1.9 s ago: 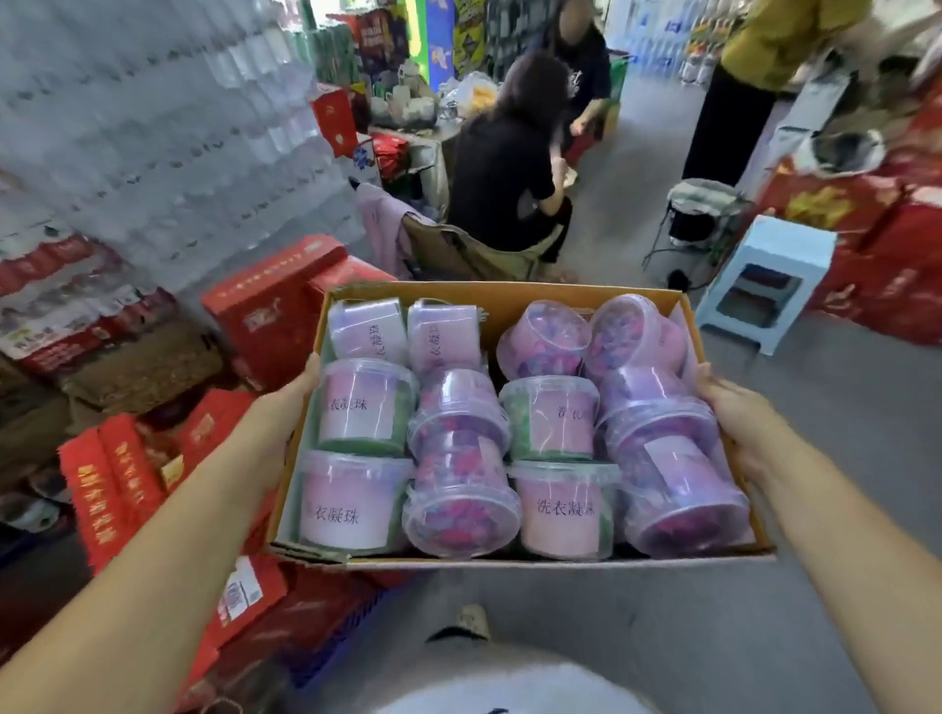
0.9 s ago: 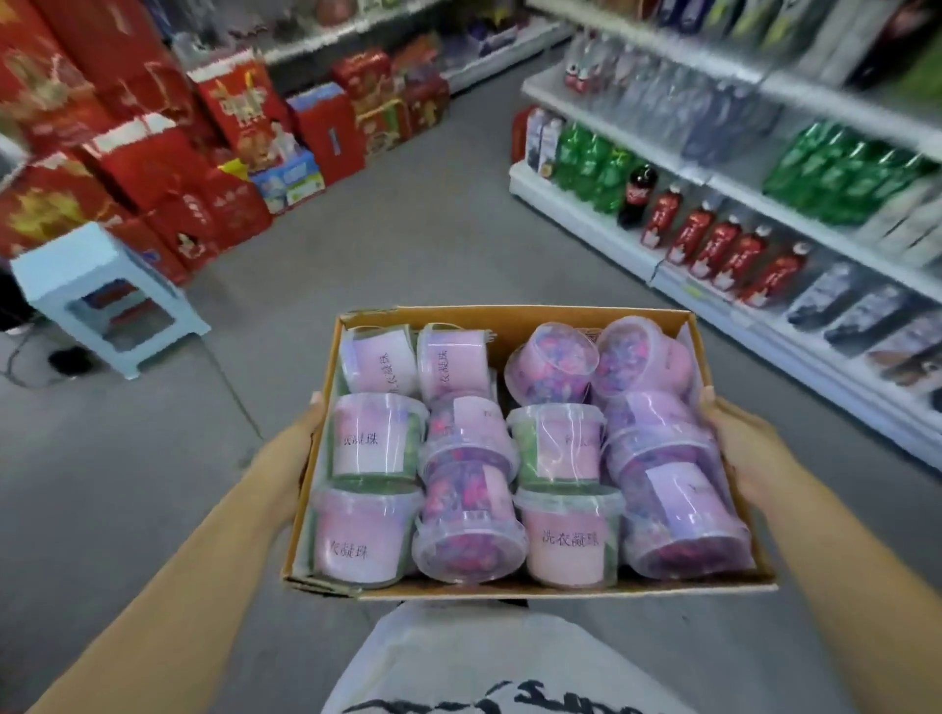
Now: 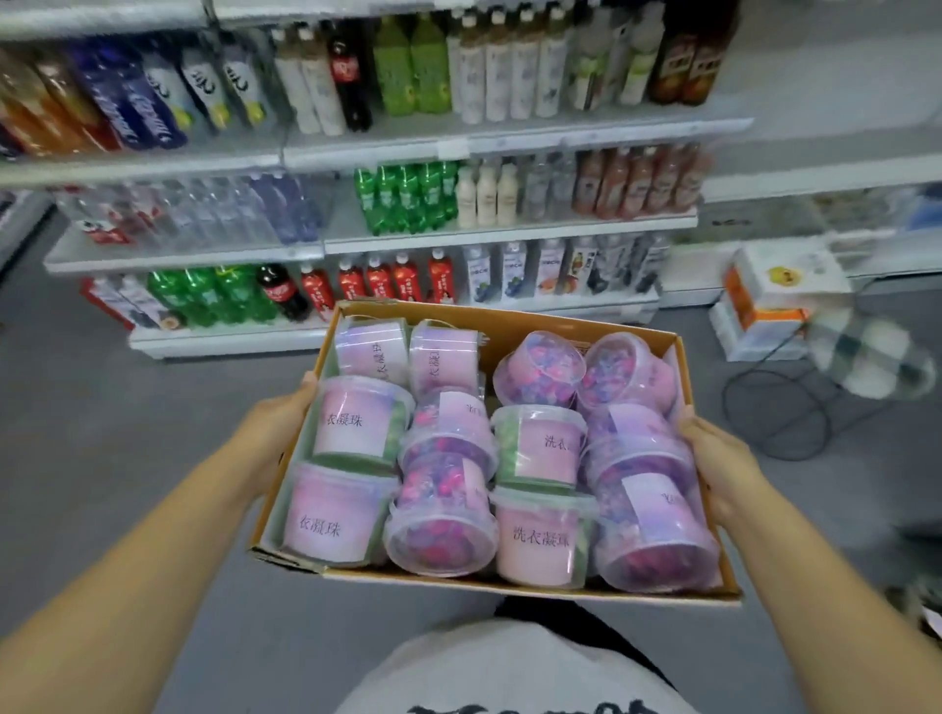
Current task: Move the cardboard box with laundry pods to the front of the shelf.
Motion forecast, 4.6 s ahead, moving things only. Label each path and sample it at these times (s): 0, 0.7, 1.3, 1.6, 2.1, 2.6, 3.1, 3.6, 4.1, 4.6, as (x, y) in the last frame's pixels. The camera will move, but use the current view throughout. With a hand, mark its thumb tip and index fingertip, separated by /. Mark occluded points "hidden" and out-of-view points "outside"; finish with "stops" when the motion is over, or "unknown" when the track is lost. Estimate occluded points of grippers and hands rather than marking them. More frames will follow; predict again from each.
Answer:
open cardboard box: (497, 450) (682, 293) (777, 210) (873, 212) outside outside outside (941, 188) (886, 233) (851, 236)
tub of green laundry pods: (337, 517) (556, 288) (666, 180) (752, 182) (863, 202) (869, 155) (862, 145) (877, 213) (830, 258) (803, 262)
tub of pink and blue laundry pods: (442, 515) (624, 315) (713, 218) (803, 222) (925, 239) (923, 183) (918, 161) (930, 208) (876, 253) (843, 255)
tub of green laundry pods: (542, 539) (698, 348) (764, 260) (861, 266) outside outside outside outside (927, 252) (889, 254)
tub of pink and blue laundry pods: (449, 427) (649, 260) (761, 173) (857, 175) outside outside outside (915, 176) (863, 224) (831, 229)
tub of green laundry pods: (537, 448) (717, 290) (809, 214) (910, 219) outside outside outside outside (910, 223) (874, 226)
left hand: (320, 366)/(330, 402) (580, 191)/(562, 230) (711, 107)/(701, 128) (801, 108)/(787, 134) (899, 127)/(879, 152) (901, 93)/(896, 109) (870, 89)/(855, 110) (844, 160)/(853, 169) (801, 206)/(813, 218) (777, 221)/(788, 219)
right hand: (671, 417)/(658, 424) (847, 287)/(826, 301) outside/(921, 255) outside outside outside outside outside outside (921, 208)/(910, 219)

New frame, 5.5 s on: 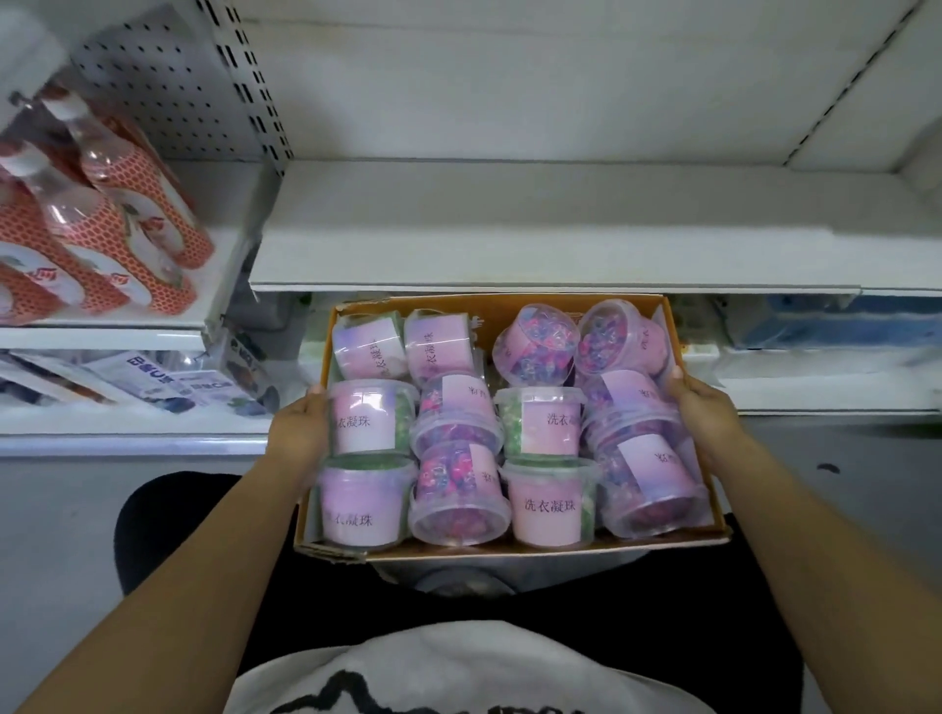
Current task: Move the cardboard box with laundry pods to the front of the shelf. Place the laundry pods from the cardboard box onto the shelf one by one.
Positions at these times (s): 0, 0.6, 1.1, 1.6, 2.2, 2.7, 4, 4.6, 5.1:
tub of green laundry pods: (365, 504) (372, 503) (368, 504) (369, 479) (375, 388) (382, 255) (313, 168) (311, 152) (320, 153)
left hand: (319, 385)/(337, 406) (329, 431)/(334, 429) (355, 478)/(342, 470) (351, 436)/(342, 437) (375, 359)/(360, 342) (309, 238)/(307, 228) (259, 238)/(262, 266) (262, 235)/(262, 266) (280, 281)/(248, 279)
right hand: (670, 364)/(658, 377) (557, 406)/(561, 390) (445, 510)/(449, 469) (422, 518)/(432, 445) (396, 420)/(415, 351) (409, 272)/(420, 243) (324, 186)/(317, 172) (311, 167)/(310, 151) (343, 251)/(344, 243)

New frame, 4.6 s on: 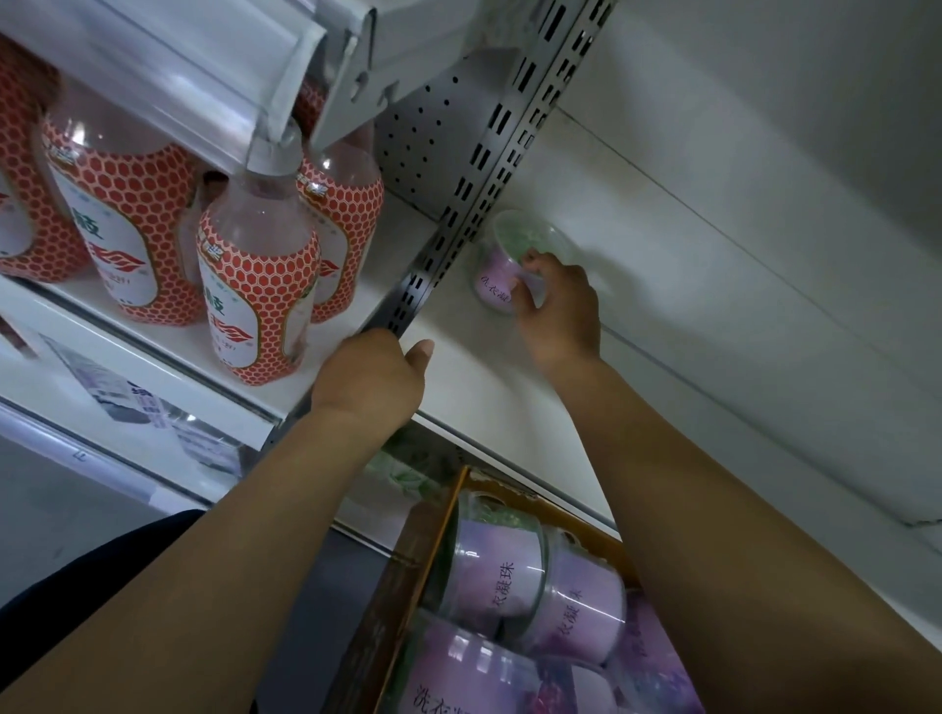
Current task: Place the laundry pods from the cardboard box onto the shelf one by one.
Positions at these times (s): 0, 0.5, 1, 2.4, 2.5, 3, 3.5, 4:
tub of pink and blue laundry pods: outside outside outside outside outside outside outside (841, 596)
left hand: (424, 335)/(390, 361) (428, 424)/(377, 385) outside outside outside outside outside (724, 574)/(660, 492)
right hand: (517, 283)/(521, 262) (557, 460)/(548, 433) outside outside outside outside outside (902, 649)/(921, 636)

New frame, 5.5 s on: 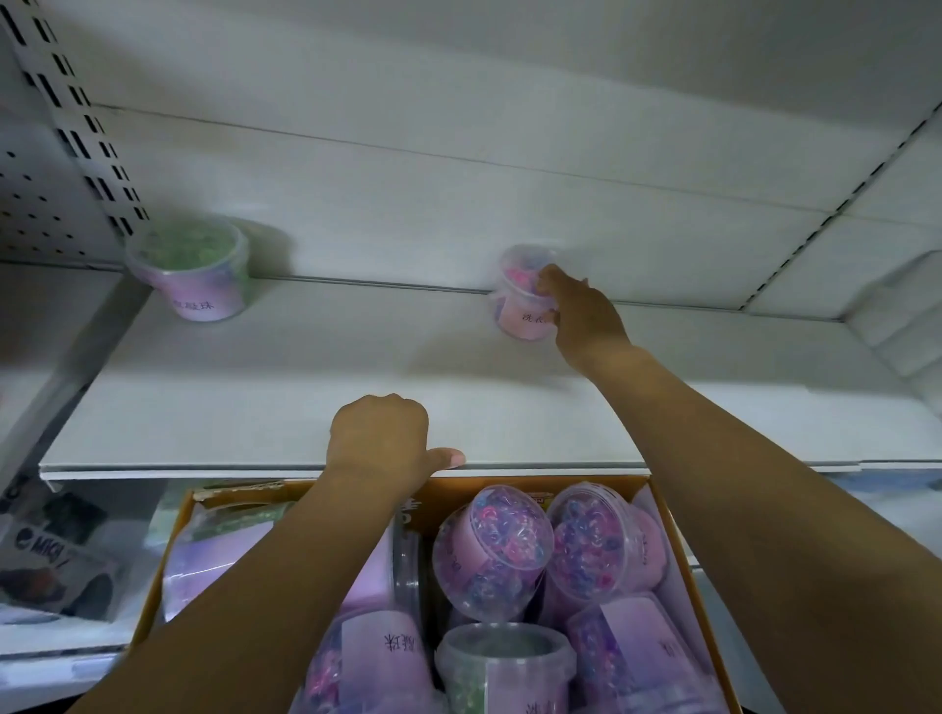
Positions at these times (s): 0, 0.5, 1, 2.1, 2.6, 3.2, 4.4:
tub of green laundry pods: outside outside outside outside outside outside (300, 381)
left hand: (461, 442)/(402, 437) (465, 442)/(403, 439) (424, 511)/(404, 499) outside outside outside (182, 494)/(151, 417)
right hand: (551, 303)/(535, 294) (551, 350)/(547, 290) (525, 595)/(521, 538) outside outside outside (295, 400)/(302, 364)

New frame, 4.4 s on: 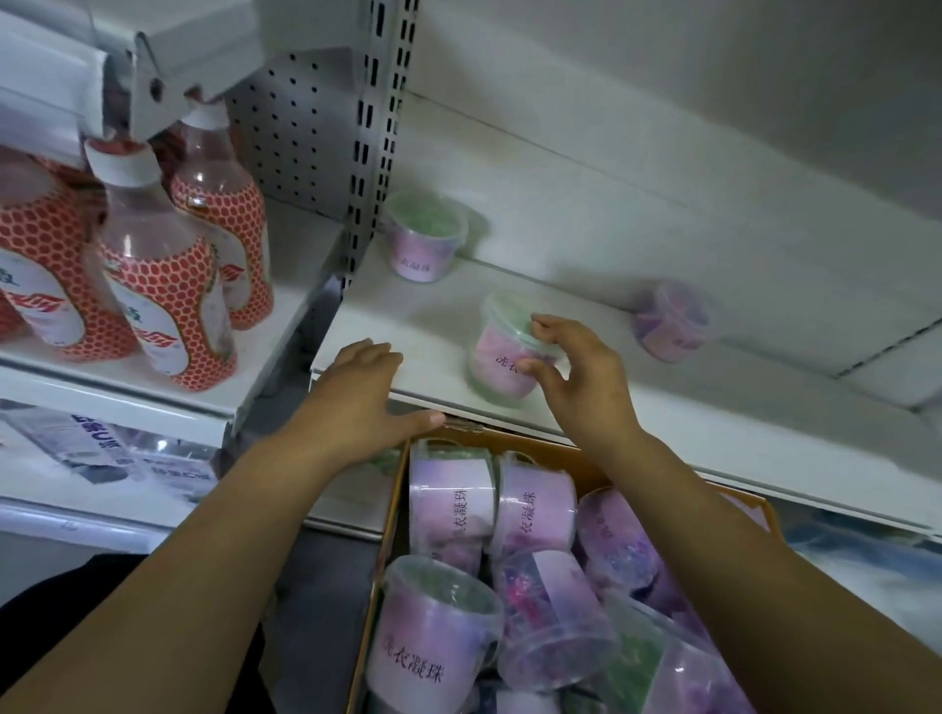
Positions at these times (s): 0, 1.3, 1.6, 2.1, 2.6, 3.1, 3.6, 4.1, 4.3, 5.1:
tub of green laundry pods: (514, 349) (509, 266) stops
tub of pink and blue laundry pods: (551, 618) (551, 618) (551, 618) (551, 618) (551, 618) (552, 641) (628, 682) outside outside (840, 474)
left hand: (443, 415)/(399, 349) (410, 375)/(379, 351) (412, 373)/(380, 349) (415, 372)/(403, 369) (445, 530)/(392, 494) (459, 665)/(385, 629) outside/(597, 673) (660, 638)/(623, 673) (725, 643)/(680, 670) (740, 463)/(669, 415)
right hand: (527, 363)/(538, 335) (516, 288)/(517, 265) (519, 284)/(518, 263) (510, 389)/(510, 361) (598, 608)/(593, 560) (610, 640)/(598, 602) (743, 695)/(731, 672) outside outside (858, 505)/(884, 469)

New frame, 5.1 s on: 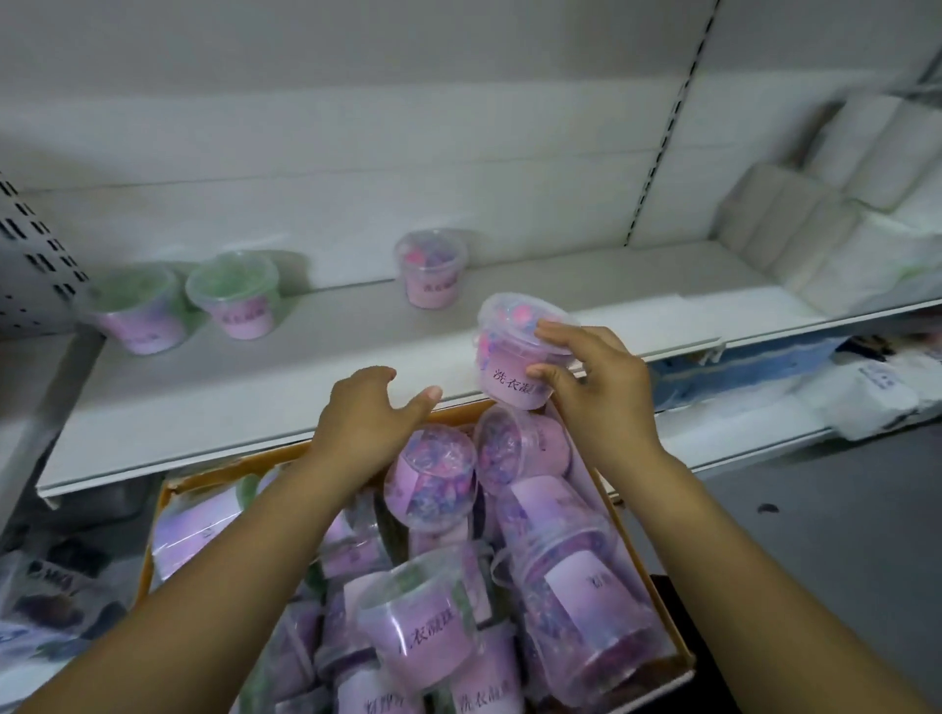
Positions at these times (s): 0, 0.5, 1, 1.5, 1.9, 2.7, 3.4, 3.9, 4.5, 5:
tub of pink and blue laundry pods: (523, 350) (516, 322) (502, 271) (500, 259) stops
tub of green laundry pods: (419, 618) (419, 618) (419, 618) (419, 618) (419, 618) (414, 630) (402, 624) (322, 668) (293, 457) (334, 367)
left hand: (439, 384)/(394, 367) (430, 393)/(401, 390) (431, 392)/(402, 391) (434, 392)/(407, 387) (436, 389)/(408, 389) (288, 544)/(266, 523) (145, 681)/(116, 676) (281, 711)/(285, 666) (269, 517)/(244, 443) (254, 418)/(240, 410)
right hand: (543, 370)/(540, 330) (538, 342)/(524, 315) (519, 283)/(511, 261) (517, 269)/(511, 247) (507, 303)/(506, 250) (418, 588)/(416, 555) (379, 630)/(385, 597) (304, 628)/(318, 662) (294, 473)/(285, 435) (355, 384)/(330, 353)

